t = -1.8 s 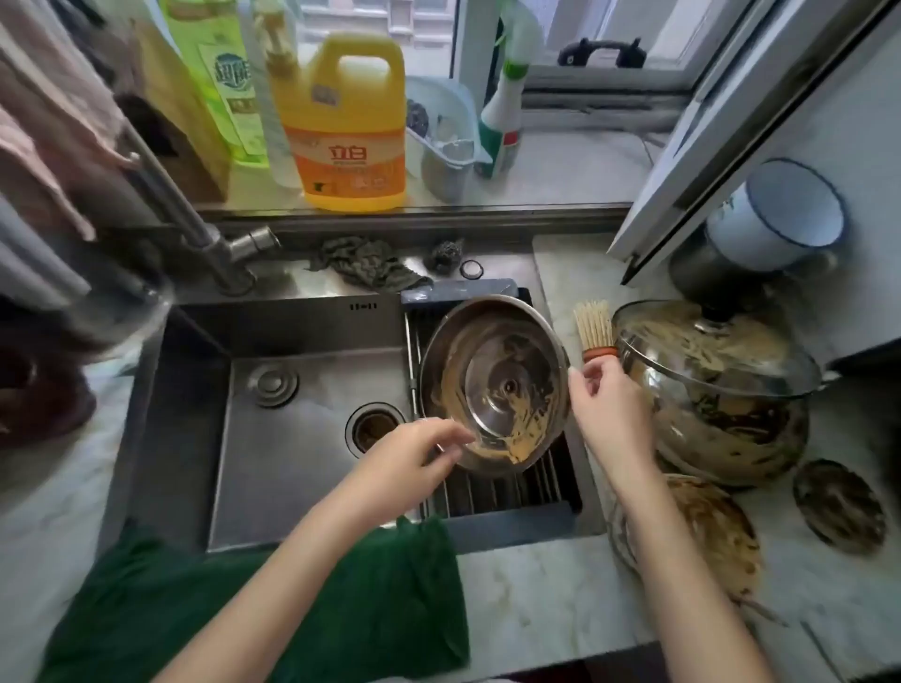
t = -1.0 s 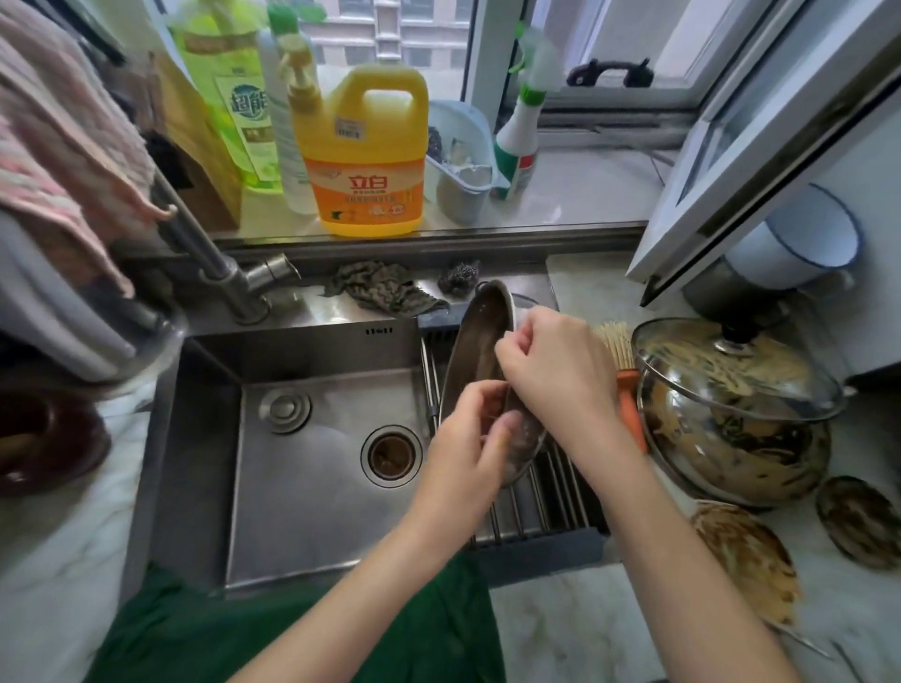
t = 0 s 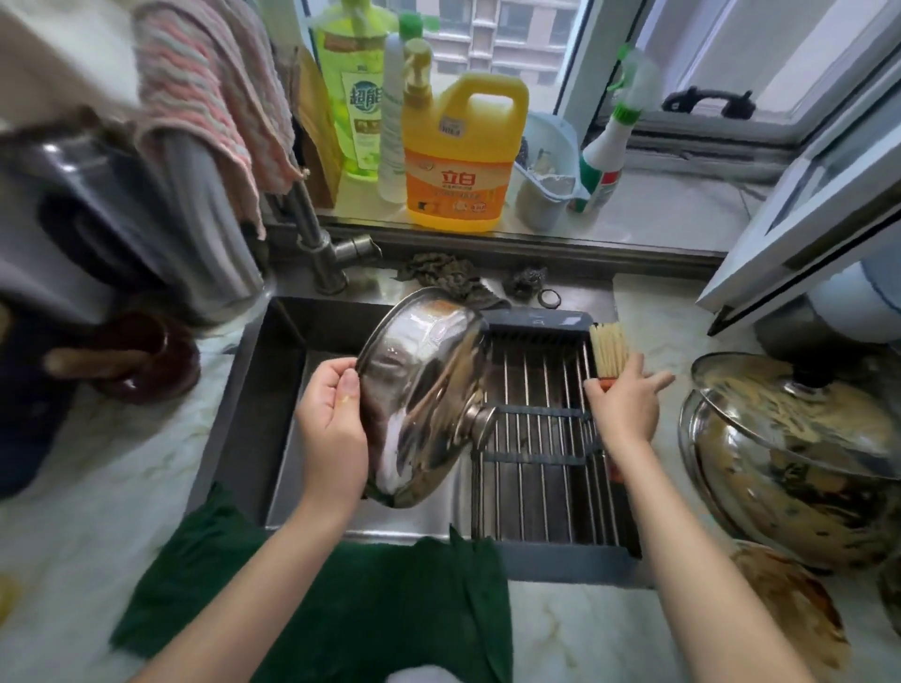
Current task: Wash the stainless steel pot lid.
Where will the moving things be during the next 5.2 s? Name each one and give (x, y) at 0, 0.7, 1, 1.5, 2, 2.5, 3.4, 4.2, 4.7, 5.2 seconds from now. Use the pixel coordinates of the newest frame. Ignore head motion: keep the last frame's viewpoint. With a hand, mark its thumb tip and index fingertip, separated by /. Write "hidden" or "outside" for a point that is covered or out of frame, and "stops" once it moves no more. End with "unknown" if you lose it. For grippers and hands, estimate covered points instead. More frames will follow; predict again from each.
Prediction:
stainless steel pot lid: (422, 399) (333, 448) (343, 454) (362, 444) (356, 458) (362, 452) (370, 451) (371, 446) (376, 438) (382, 432)
bamboo pot brush with orange handle: (611, 380) (369, 239) (361, 242) (370, 231) (367, 237) (366, 237) (347, 230) (354, 231) (359, 231) (361, 230)
left hand: (348, 369)/(375, 376) (229, 444)/(255, 436) (239, 460)/(265, 456) (258, 459)/(284, 449) (244, 460)/(272, 449) (246, 459)/(271, 443) (257, 459)/(285, 448) (259, 455)/(289, 448) (265, 448)/(298, 438) (276, 442)/(302, 433)
right hand: (595, 380)/(631, 357) (350, 248)/(363, 243) (360, 256)/(361, 249) (373, 258)/(367, 243) (371, 265)/(367, 246) (372, 268)/(367, 249) (359, 251)/(364, 230) (367, 263)/(367, 236) (370, 259)/(366, 245) (372, 258)/(368, 245)

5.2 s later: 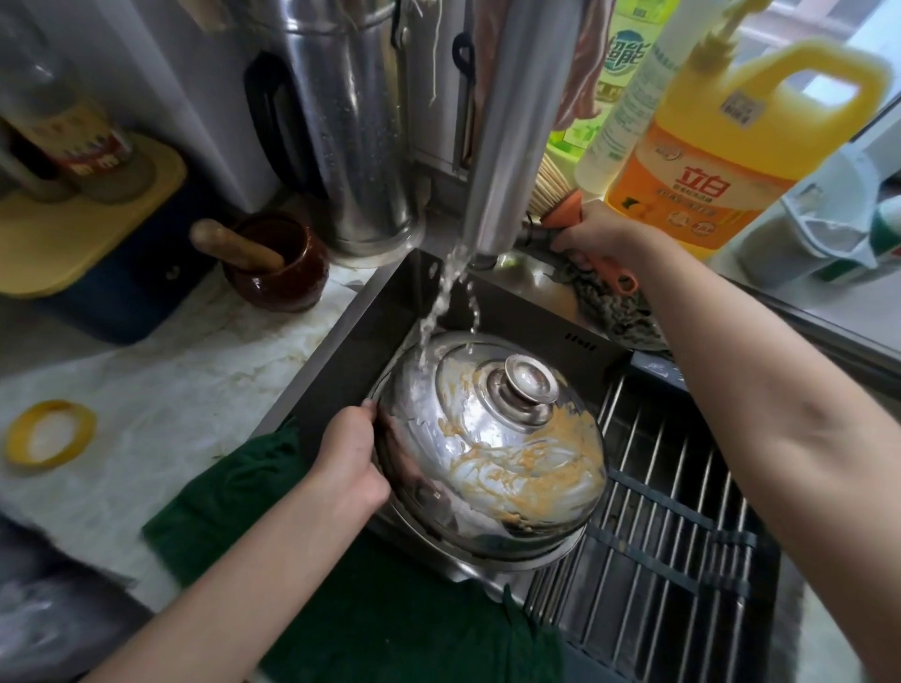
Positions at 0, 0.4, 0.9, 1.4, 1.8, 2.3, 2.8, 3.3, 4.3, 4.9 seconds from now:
stainless steel pot lid: (490, 448) (482, 447) (429, 432) (400, 445) (396, 447) (418, 449) (428, 429) (405, 432) (415, 417) (411, 423)
bamboo pot brush with orange handle: (563, 210) (565, 209) (477, 378) (412, 393) (414, 396) (476, 404) (498, 380) (475, 400) (453, 438) (491, 483)
left hand: (376, 403)/(406, 407) (378, 409)/(408, 406) (343, 412)/(363, 408) (339, 409)/(358, 413) (388, 389)/(380, 405) (386, 378)/(404, 393) (396, 350)/(416, 373) (383, 340)/(411, 367) (375, 352)/(385, 363) (344, 393)/(366, 397)
right hand: (556, 247)/(555, 231) (537, 228)/(574, 206) (456, 384)/(476, 348) (408, 416)/(402, 384) (410, 405)/(413, 374) (428, 415)/(408, 394) (451, 374)/(437, 356) (432, 414)/(420, 375) (445, 452)/(453, 404) (472, 472)/(475, 435)

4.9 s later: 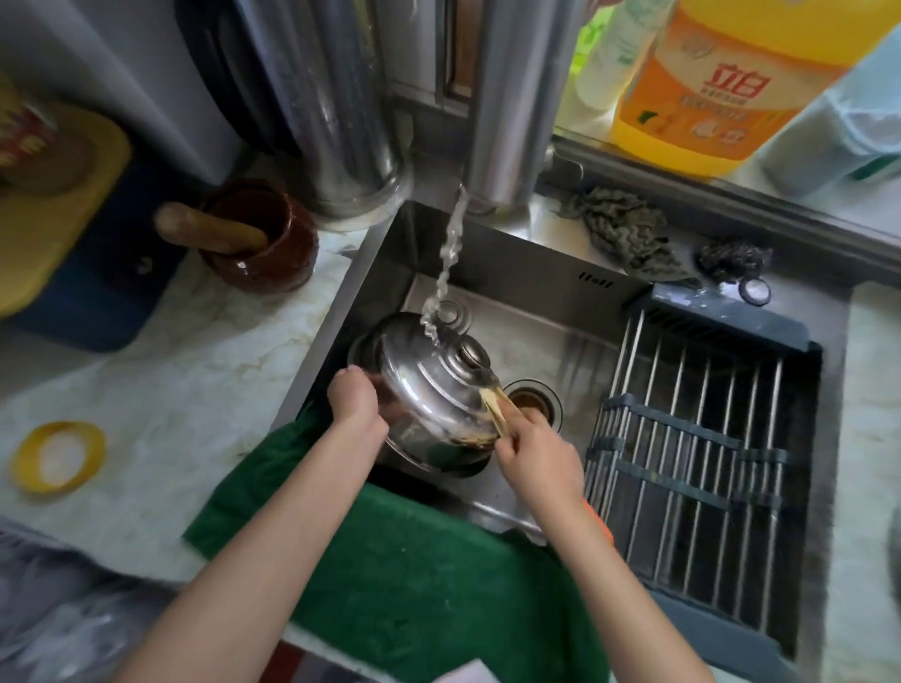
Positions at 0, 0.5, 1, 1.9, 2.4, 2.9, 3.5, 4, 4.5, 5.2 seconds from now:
stainless steel pot lid: (429, 393) (425, 393) (432, 394) (435, 386) (449, 375) (435, 392) (446, 414) (455, 408) (432, 411) (420, 416)
bamboo pot brush with orange handle: (521, 444) (502, 467) (525, 460) (513, 476) (583, 465) (481, 406) (530, 364) (538, 366) (489, 372) (480, 376)
left hand: (356, 373)/(379, 373) (355, 370)/(368, 369) (363, 363)/(379, 365) (362, 385)/(373, 379) (368, 389)/(384, 381) (389, 365)/(398, 364) (412, 359)/(421, 384) (429, 350)/(439, 371) (393, 317)/(425, 337) (394, 334)/(417, 348)
right hand: (501, 437)/(498, 397) (475, 472)/(469, 421) (496, 450)/(501, 422) (487, 494)/(485, 431) (559, 451)/(568, 400) (451, 409)/(442, 359) (483, 366)/(463, 335) (496, 364)/(483, 322) (450, 392)/(437, 358) (444, 377)/(435, 339)

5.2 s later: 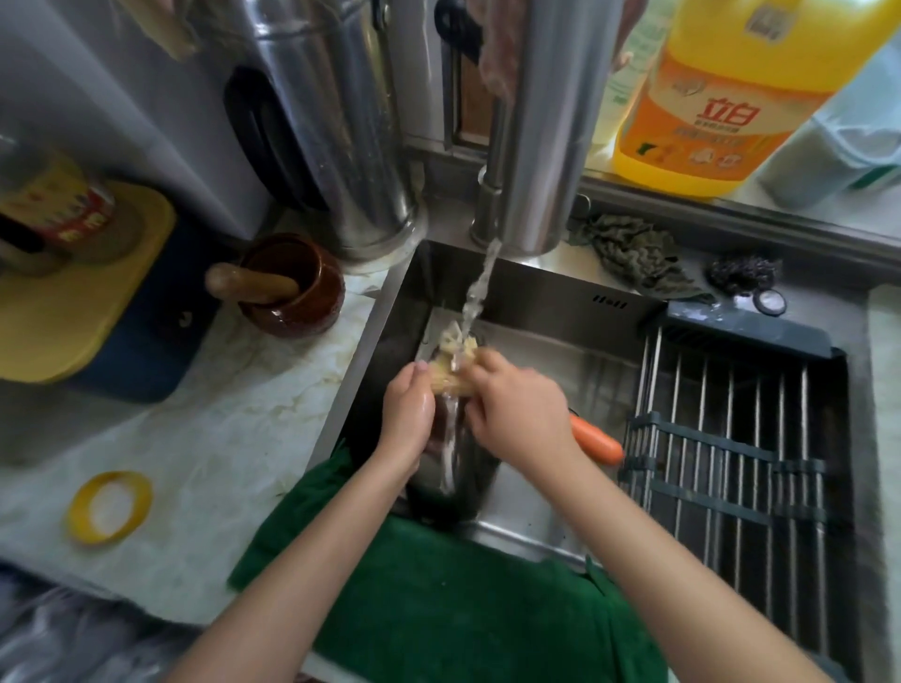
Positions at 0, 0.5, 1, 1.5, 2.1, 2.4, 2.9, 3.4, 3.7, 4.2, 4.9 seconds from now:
stainless steel pot lid: (453, 444) (469, 435) (471, 412) (491, 435) (531, 431) (528, 432) (521, 424) (524, 421) (534, 427) (555, 427) (548, 466)
bamboo pot brush with orange handle: (510, 400) (551, 373) (554, 413) (558, 428) (525, 411) (533, 409) (548, 408) (513, 418) (526, 355) (577, 335) (590, 367)
left hand: (423, 364)/(445, 377) (433, 373)/(442, 407) (430, 353)/(442, 381) (439, 369)/(447, 376) (491, 375)/(495, 362) (505, 395)/(510, 366) (467, 385)/(463, 370) (455, 419)/(453, 411) (479, 371)/(480, 346) (492, 328)/(498, 329) (506, 337)/(507, 357)
right hand: (475, 403)/(462, 367) (510, 370)/(506, 349) (517, 430)/(601, 366) (527, 441)/(543, 408) (501, 418)/(516, 410) (504, 411)/(514, 414) (522, 405)/(532, 399) (503, 427)/(512, 390) (505, 369)/(523, 357) (556, 354)/(577, 352) (555, 388)/(578, 389)

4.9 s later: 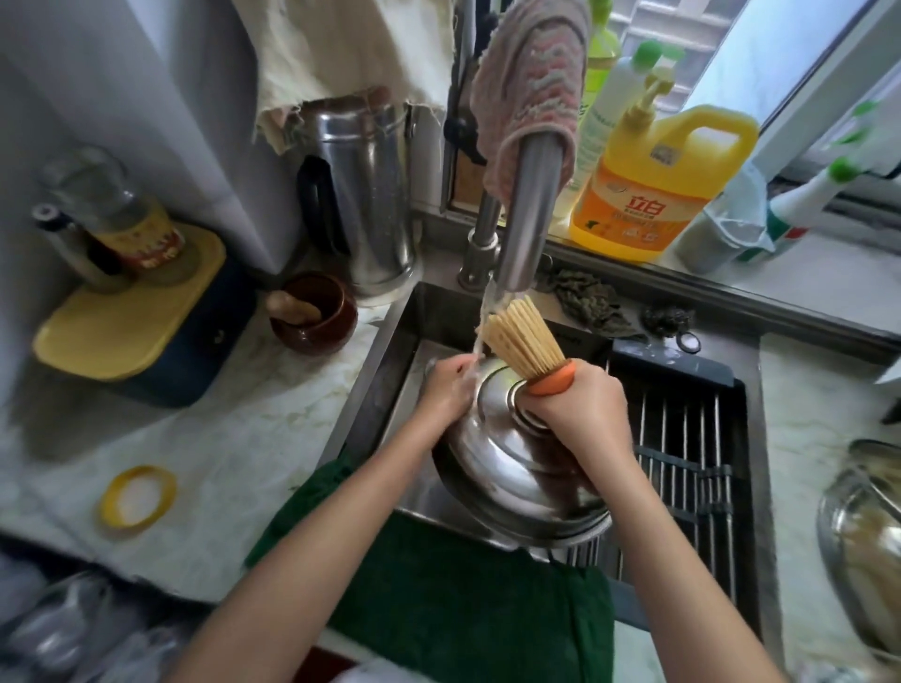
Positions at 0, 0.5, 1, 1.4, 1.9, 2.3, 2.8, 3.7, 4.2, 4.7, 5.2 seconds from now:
stainless steel pot lid: (521, 451) (537, 435) (493, 400) (474, 406) (478, 432) (484, 421) (472, 410) (497, 432) (512, 424) (510, 426) (489, 434)
bamboo pot brush with orange handle: (550, 377) (576, 371) (582, 391) (522, 385) (552, 399) (554, 420) (562, 392) (557, 405) (597, 435) (581, 422) (557, 417)
left hand: (489, 357)/(488, 375) (491, 401)/(479, 364) (437, 376)/(453, 393) (452, 364)/(461, 371) (450, 378)/(456, 398) (469, 376)/(479, 387) (454, 372)/(460, 387) (498, 383)/(502, 392) (493, 339)/(505, 332) (515, 385)/(506, 354) (461, 351)/(476, 341)
right hand: (526, 392)/(543, 394) (546, 376)/(564, 382) (538, 373)/(552, 388) (500, 393)/(516, 348) (523, 394)/(509, 346) (517, 432)/(494, 386) (539, 404)/(570, 332) (532, 426)/(529, 432) (558, 425)/(555, 439) (547, 415)/(541, 432) (524, 418)/(518, 442)

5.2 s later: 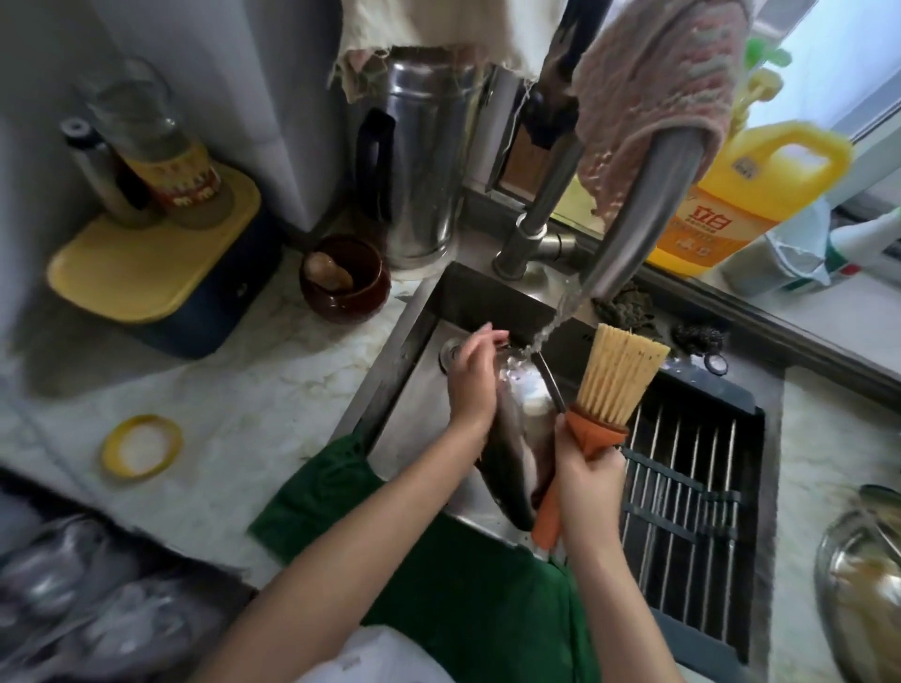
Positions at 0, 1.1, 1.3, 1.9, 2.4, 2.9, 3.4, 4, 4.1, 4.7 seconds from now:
stainless steel pot lid: (521, 434) (512, 420) (514, 435) (526, 432) (581, 426) (584, 388) (585, 392) (545, 428) (526, 455) (535, 403)
bamboo pot brush with orange handle: (595, 427) (593, 404) (593, 416) (604, 415) (707, 467) (703, 460) (687, 475) (691, 423) (658, 427) (613, 400)
left hand: (496, 342)/(513, 333) (525, 367)/(549, 349) (489, 342)/(508, 332) (524, 346)/(532, 351) (508, 380)/(517, 346) (485, 371)/(501, 341) (492, 365)/(494, 338) (488, 328)/(501, 346) (515, 329)/(534, 348) (522, 330)/(524, 301)
right hand: (558, 422)/(552, 447) (557, 399)/(547, 418) (556, 411)/(545, 438) (567, 409)/(559, 429) (659, 433)/(649, 435) (660, 413)/(642, 418) (645, 422)/(623, 420) (636, 406)/(629, 413) (607, 420)/(604, 430) (571, 386)/(561, 401)

